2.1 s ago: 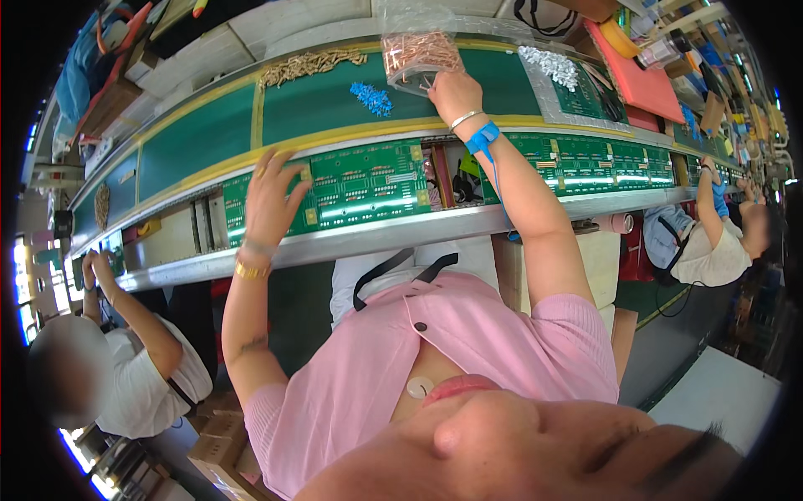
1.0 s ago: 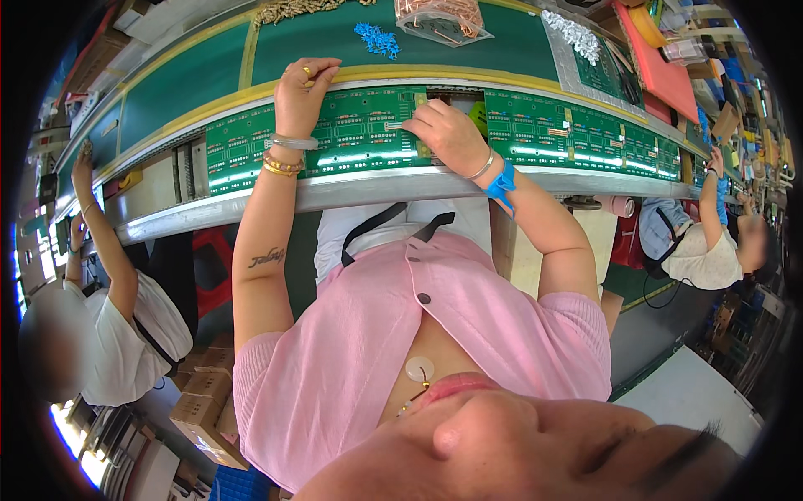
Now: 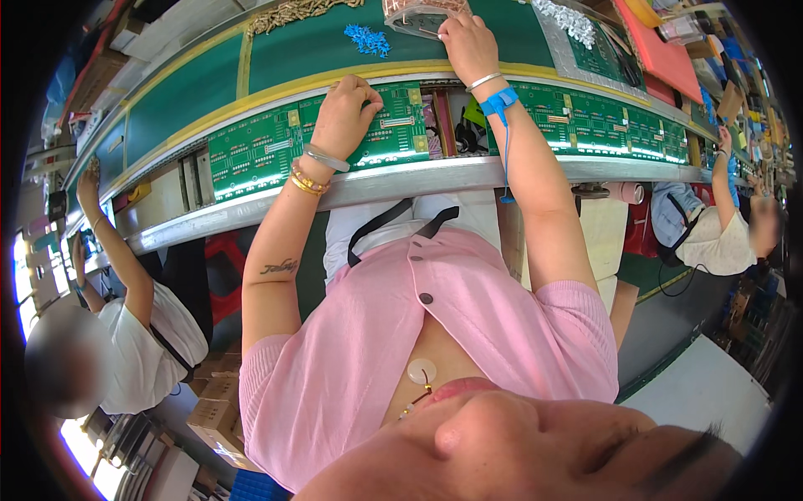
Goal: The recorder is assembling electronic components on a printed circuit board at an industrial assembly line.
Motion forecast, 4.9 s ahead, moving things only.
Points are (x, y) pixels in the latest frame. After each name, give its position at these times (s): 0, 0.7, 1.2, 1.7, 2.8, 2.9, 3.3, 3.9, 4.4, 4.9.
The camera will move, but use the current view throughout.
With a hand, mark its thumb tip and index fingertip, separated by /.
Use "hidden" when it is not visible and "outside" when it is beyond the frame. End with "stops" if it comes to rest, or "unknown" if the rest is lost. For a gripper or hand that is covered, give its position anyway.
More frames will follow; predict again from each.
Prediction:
copper wire jumper: hidden (429, 31) (393, 121) (429, 119) stops
copper wire jumper: hidden hidden hidden hidden (425, 42) (435, 46) (434, 81) (427, 116) stops
left hand: (378, 107)/(376, 104) (381, 109)/(376, 106) (364, 55)/(361, 50) (262, 105)/(264, 98) (380, 107)/(378, 103) (379, 106)/(377, 103) (371, 88)/(366, 83) (357, 62)/(353, 56) (341, 95)/(342, 88) (348, 113)/(346, 110)
right hand: (443, 33)/(445, 32) (440, 37)/(436, 30) (416, 127)/(405, 119) (435, 131)/(410, 115) (439, 51)/(439, 47) (445, 59)/(444, 53) (446, 91)/(444, 81) (440, 120)/(438, 115) (475, 122)/(447, 112) (466, 97)/(448, 86)

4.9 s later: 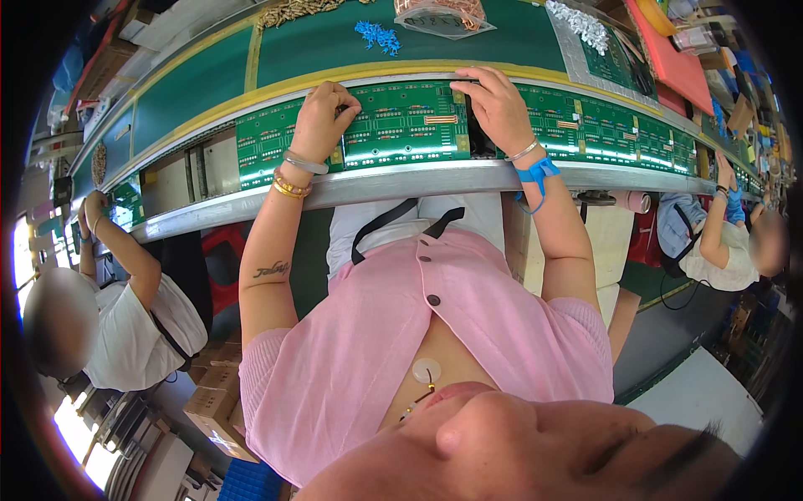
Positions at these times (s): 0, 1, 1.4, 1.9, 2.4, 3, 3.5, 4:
small white component: hidden hidden hidden (516, 46) (490, 43) (489, 47) (507, 44) (483, 56)
left hand: (357, 110)/(355, 107) (279, 24)/(279, 22) (386, 79)/(386, 71) (456, 110)/(451, 100) (439, 110)/(432, 105) (449, 105)/(446, 95) unknown
right hand: (477, 98)/(459, 87) (567, 40)/(564, 32) (535, 6)/(542, 9) (521, 47)/(527, 43) (491, 47)/(497, 43) (485, 52)/(495, 47) (497, 51)/(505, 46) (476, 69)/(485, 58)

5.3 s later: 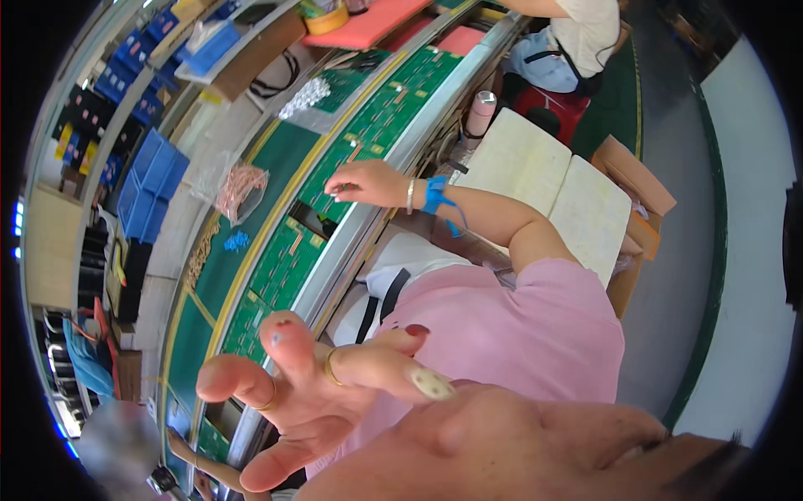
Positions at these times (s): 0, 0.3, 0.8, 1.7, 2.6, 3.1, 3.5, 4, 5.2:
green circuit board: (287, 263) (287, 263) (287, 263) (287, 263) (298, 266) (300, 251) (314, 218) (352, 145) (370, 120)
green circuit board: (248, 328) (248, 328) (248, 328) (248, 328) (266, 339) (265, 344) (265, 344) (265, 344) (293, 278)
green circuit board: (335, 188) (335, 188) (335, 188) (335, 188) (335, 188) (323, 186) (336, 155) (375, 97) (371, 80)
green circuit board: (373, 132) (373, 132) (373, 132) (373, 132) (373, 132) (369, 130) (388, 105) (430, 59) hidden
green circuit board: (405, 91) (405, 91) (405, 91) (405, 91) (405, 91) (400, 89) (417, 68) (454, 31) hidden
copper wire jumper: (296, 245) (296, 245) (296, 245) (296, 245) (309, 246) (317, 234) (335, 199) (377, 126) hidden
copper wire jumper: (295, 244) (295, 244) (295, 244) (295, 244) (307, 245) (316, 233) (333, 198) (374, 125) hidden
copper wire jumper: (294, 243) (294, 243) (294, 243) (294, 243) (306, 244) (314, 233) (332, 197) (372, 124) hidden
small white component: (334, 195) (316, 206) (307, 228) (306, 233) hidden hidden hidden hidden hidden
left hand: outside/(208, 387) (222, 422)/(169, 357) (255, 414)/(213, 362) (272, 366)/(259, 355) (264, 371)/(252, 377) (262, 377)/(252, 382) (257, 376)/(249, 381) (253, 371)/(248, 376) (273, 310)/(270, 316)
right hand: (336, 208)/(329, 200) (327, 206)/(318, 202) (309, 225)/(307, 223) (311, 231)/(305, 230) (322, 354)/(284, 335) (328, 335)/(292, 310) (337, 299)/(309, 274) (367, 215)/(354, 190) (301, 207)/(285, 199)

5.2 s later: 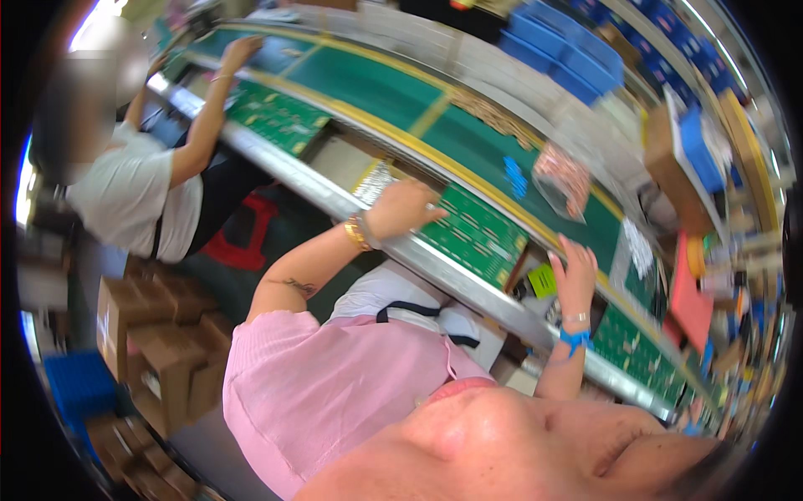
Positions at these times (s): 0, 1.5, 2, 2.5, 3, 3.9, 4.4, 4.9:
copper wire jumper: hidden hidden (560, 206) (580, 214) (574, 219) (575, 213) stops
left hand: (445, 215)/(433, 203) (496, 180)/(496, 176) (493, 176)/(495, 174) (500, 226)/(500, 221) (493, 224)/(492, 223) (487, 223)/(486, 220) (483, 223)/(482, 220) (498, 195)/(496, 189)
right hand: (555, 257)/(564, 237) (565, 204)/(568, 206) (566, 214)/(564, 213) (578, 222)/(573, 211) (577, 224)/(573, 213) (577, 225)/(575, 212) (577, 219)/(574, 208) (575, 217)/(572, 206)

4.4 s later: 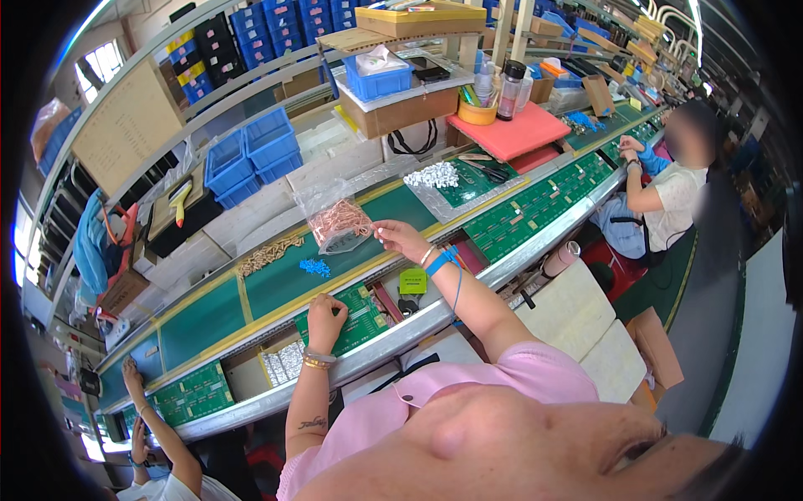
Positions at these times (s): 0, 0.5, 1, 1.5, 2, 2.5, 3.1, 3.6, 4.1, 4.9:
left hand: (344, 311)/(342, 311) (329, 288)/(324, 287) (315, 265)/(312, 264) (308, 262)/(306, 261) stops

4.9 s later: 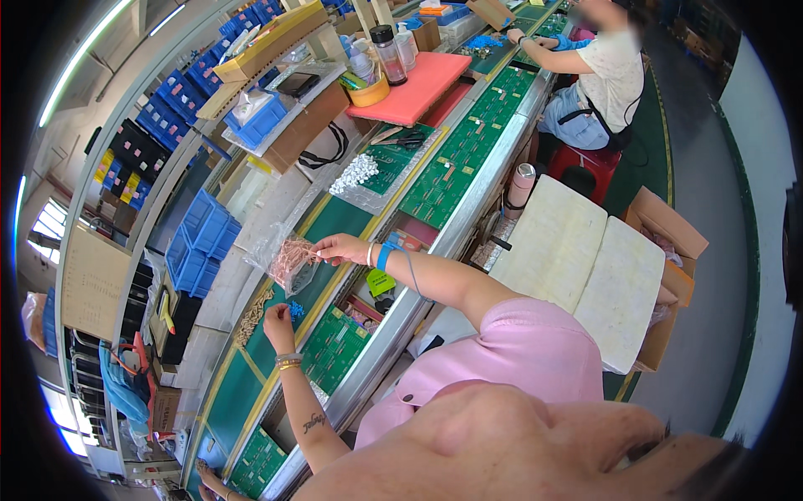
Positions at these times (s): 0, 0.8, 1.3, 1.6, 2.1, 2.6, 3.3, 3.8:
left hand: (287, 310)/(285, 308) (286, 311)/(284, 309) (286, 312)/(283, 307) (284, 312)/(283, 309) (285, 315)/(283, 309) (287, 317)/(284, 312) (286, 331)/(283, 326) (286, 333)/(283, 329)

